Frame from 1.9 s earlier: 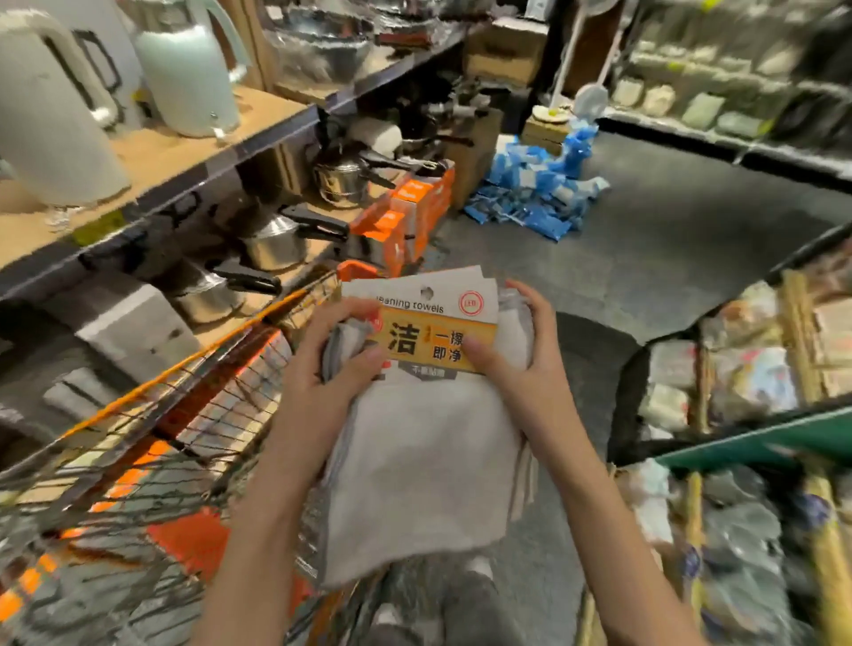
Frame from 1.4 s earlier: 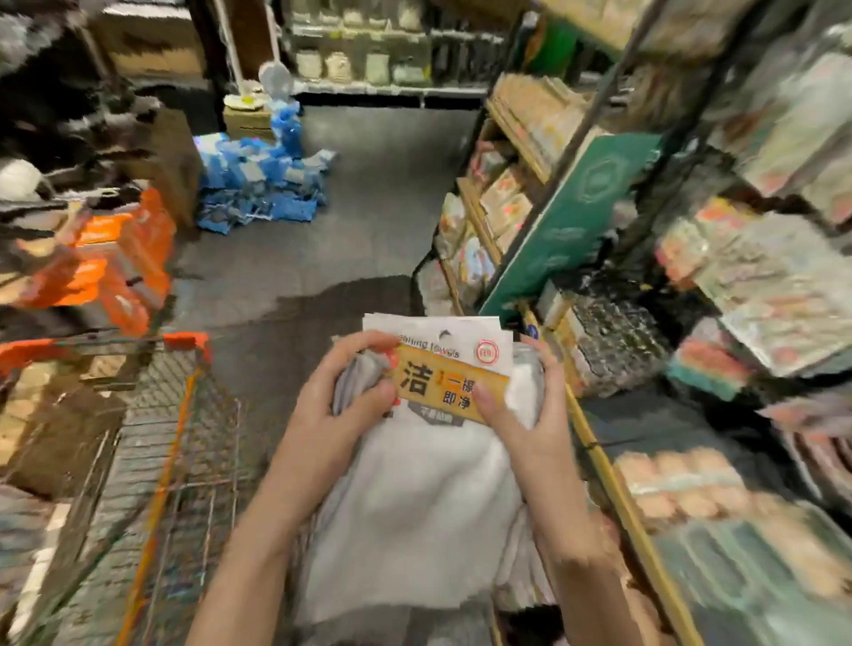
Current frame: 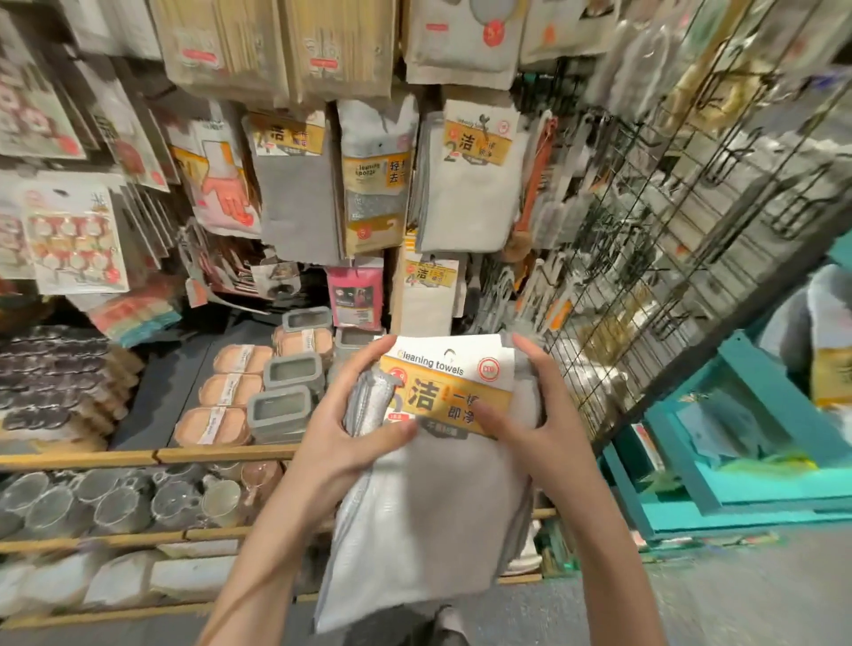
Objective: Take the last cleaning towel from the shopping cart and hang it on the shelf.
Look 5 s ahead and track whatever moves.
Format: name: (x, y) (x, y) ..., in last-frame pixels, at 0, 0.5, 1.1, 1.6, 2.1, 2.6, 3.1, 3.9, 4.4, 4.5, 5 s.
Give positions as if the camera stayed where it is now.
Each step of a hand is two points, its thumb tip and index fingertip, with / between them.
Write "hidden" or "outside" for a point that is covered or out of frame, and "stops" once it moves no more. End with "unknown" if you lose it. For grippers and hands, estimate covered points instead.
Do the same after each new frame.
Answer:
white cleaning towel pack: (433, 486) (513, 372) (459, 284) (449, 250) (468, 210) (483, 191) (487, 181) (507, 162) hidden hidden hidden
white cleaning towel pack: hidden hidden hidden hidden (403, 188) (405, 192) (417, 185) (445, 199) (456, 212) stops
left hand: (425, 430)/(402, 344) (507, 323)/(478, 258) (451, 236)/(431, 206) (441, 192)/(420, 170) (396, 170)/(380, 149) (378, 171)/(362, 154) (389, 169)/(374, 142) (418, 176)/(373, 101) (430, 182)/(389, 112) (430, 181)/(397, 133) (433, 174)/(411, 142)
right hand: (469, 407)/(505, 335) (539, 316)/(565, 262) (481, 223)/(499, 179) (471, 196)/(481, 140) (503, 161)/(512, 118) (500, 151)/(506, 115) (501, 141)/(505, 109) (486, 117)/(486, 88) (459, 158)/(472, 96) (462, 157)/(477, 93) (470, 146)/(492, 91)

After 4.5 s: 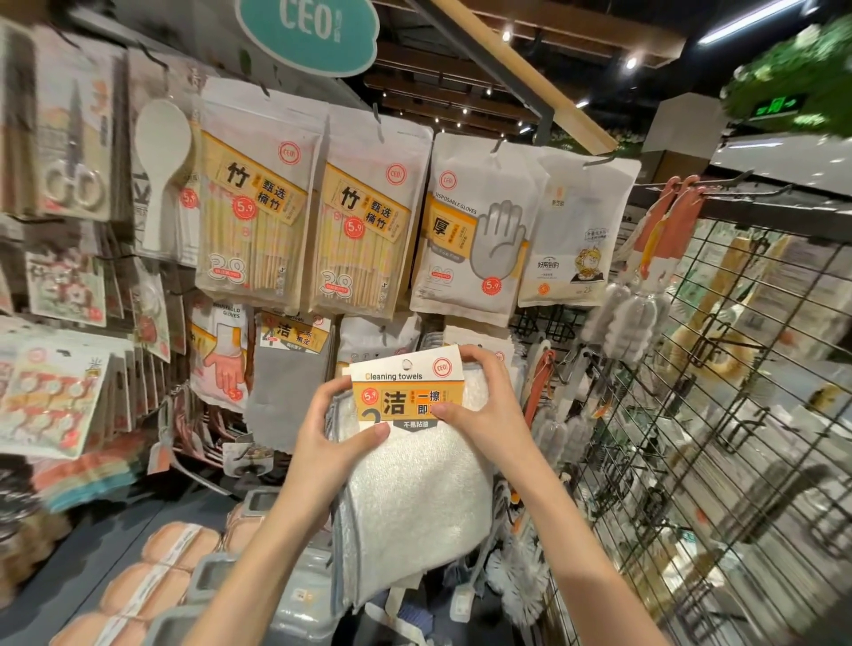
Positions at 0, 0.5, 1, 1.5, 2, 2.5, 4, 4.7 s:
white cleaning towel pack: (415, 469) (418, 471) (423, 468) (453, 446) (471, 416) (477, 411) (495, 402) hidden
white cleaning towel pack: hidden hidden (351, 404) (360, 436) (375, 432) (388, 433) (411, 465) (442, 453)
left hand: (391, 429)/(362, 379) (394, 424)/(374, 390) (390, 404)/(371, 388) (355, 403)/(344, 385) (358, 399)/(347, 380) (366, 392)/(349, 344) (392, 420)/(370, 389) (381, 397)/(356, 378)
right hand: (430, 406)/(451, 350) (439, 398)/(464, 354) (453, 403)/(474, 349) (488, 402)/(511, 362) (491, 385)/(511, 356) (492, 375)/(507, 349) (443, 399)/(457, 353) (482, 400)/(494, 361)

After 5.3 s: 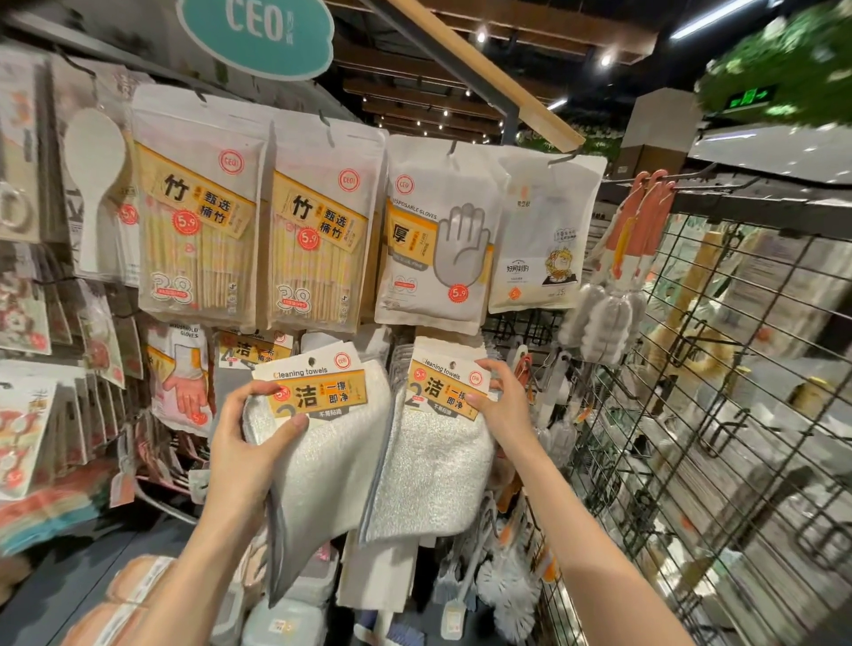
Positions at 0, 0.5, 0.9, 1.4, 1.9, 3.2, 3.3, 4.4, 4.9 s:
white cleaning towel pack: (433, 442) (447, 423) (448, 421) (453, 421) (457, 415) hidden hidden hidden hidden
white cleaning towel pack: (322, 456) (342, 450) (342, 448) (351, 459) (366, 473) (411, 465) (417, 452) (444, 422) (449, 420)
white cleaning towel pack: hidden hidden hidden hidden hidden (320, 454) (322, 454) (339, 440) (350, 458)
left hand: (306, 420)/(282, 389) (316, 411)/(291, 381) (309, 416)/(289, 374) (315, 419)/(276, 360) (337, 428)/(301, 370) (315, 417)/(303, 376) (314, 415)/(301, 374) (312, 411)/(296, 363) (318, 416)/(289, 365)
right hand: (468, 398)/(474, 366) (469, 387)/(474, 360) (468, 381)/(475, 357) (462, 381)/(476, 357) (399, 390)/(410, 349) (456, 401)/(463, 376) (463, 394)/(471, 372) (466, 375)/(473, 357) (465, 375)/(473, 360)

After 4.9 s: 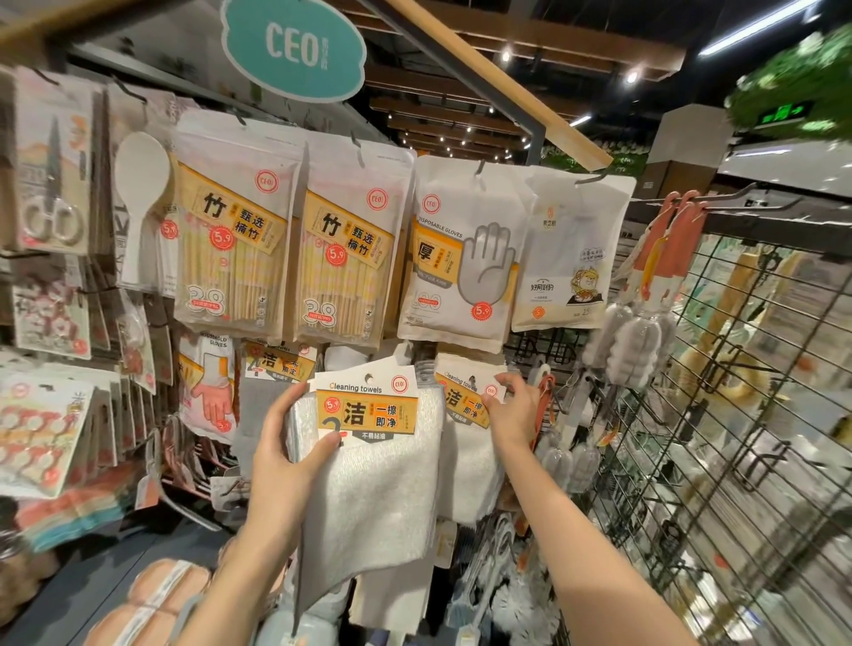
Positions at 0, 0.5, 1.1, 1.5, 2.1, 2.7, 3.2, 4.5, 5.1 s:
white cleaning towel pack: (469, 440) (473, 443) (478, 400) hidden hidden hidden hidden hidden hidden
white cleaning towel pack: (370, 477) (372, 494) (390, 503) (394, 502) (447, 461) (460, 449) (460, 440) (488, 449) hidden
white cleaning towel pack: hidden hidden hidden (328, 429) (349, 457) (357, 452) (355, 446) (406, 480) (426, 508)
left hand: (340, 433)/(313, 381) (343, 442)/(310, 385) (361, 447)/(333, 393) (351, 427)/(328, 385) (325, 429)/(312, 381) (330, 421)/(316, 374) (324, 420)/(308, 368) (378, 441)/(361, 388) (404, 454)/(391, 394)
right hand: (486, 394)/(495, 379) (479, 401)/(484, 378) (432, 434)/(449, 391) (441, 432)/(461, 398) (490, 416)/(503, 392) (487, 395)/(502, 386) (479, 387)/(502, 380) (446, 410)/(463, 365) (468, 425)/(479, 397)

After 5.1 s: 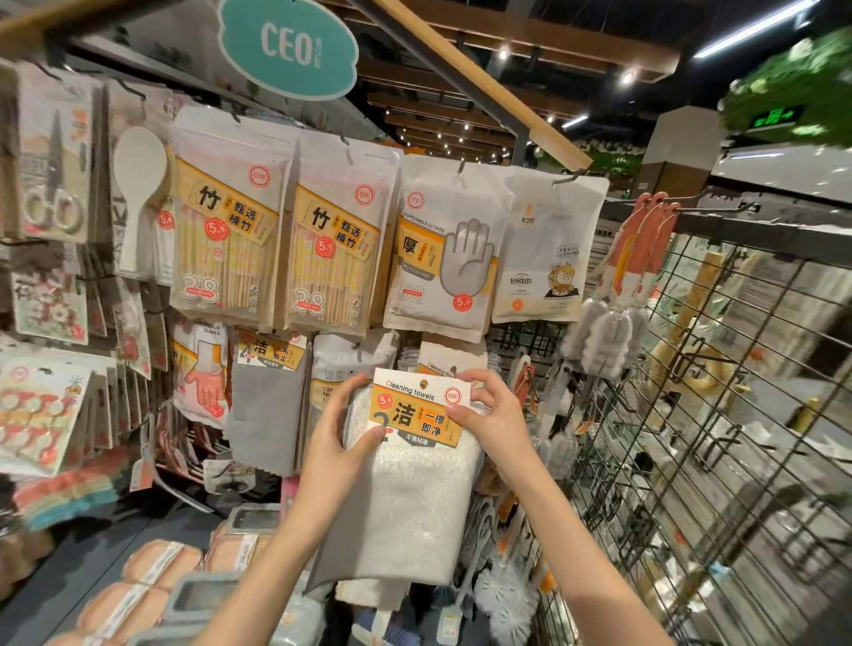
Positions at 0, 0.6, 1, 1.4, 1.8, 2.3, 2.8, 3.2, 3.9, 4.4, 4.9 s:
white cleaning towel pack: (403, 480) (439, 447) (437, 441) (434, 437) (437, 428) (436, 421) (437, 419) (440, 428) (439, 422) (441, 415) (440, 410)
left hand: (384, 431)/(373, 375) (374, 421)/(378, 401) (375, 416)/(381, 402) (376, 413)/(383, 401) (374, 407)/(380, 395) (371, 406)/(377, 395) (428, 413)/(434, 375) (436, 422)/(445, 360) (432, 414)/(445, 353) (433, 401)/(445, 346) (433, 393)/(442, 346)
right hand: (444, 407)/(456, 381) (473, 391)/(481, 371) (473, 389)/(481, 369) (458, 384)/(477, 368) (457, 376)/(477, 365) (458, 370)/(479, 359) (462, 411)/(484, 363) (453, 425)/(475, 362) (460, 413)/(476, 355) (460, 402)/(475, 356) (458, 397)/(475, 347)

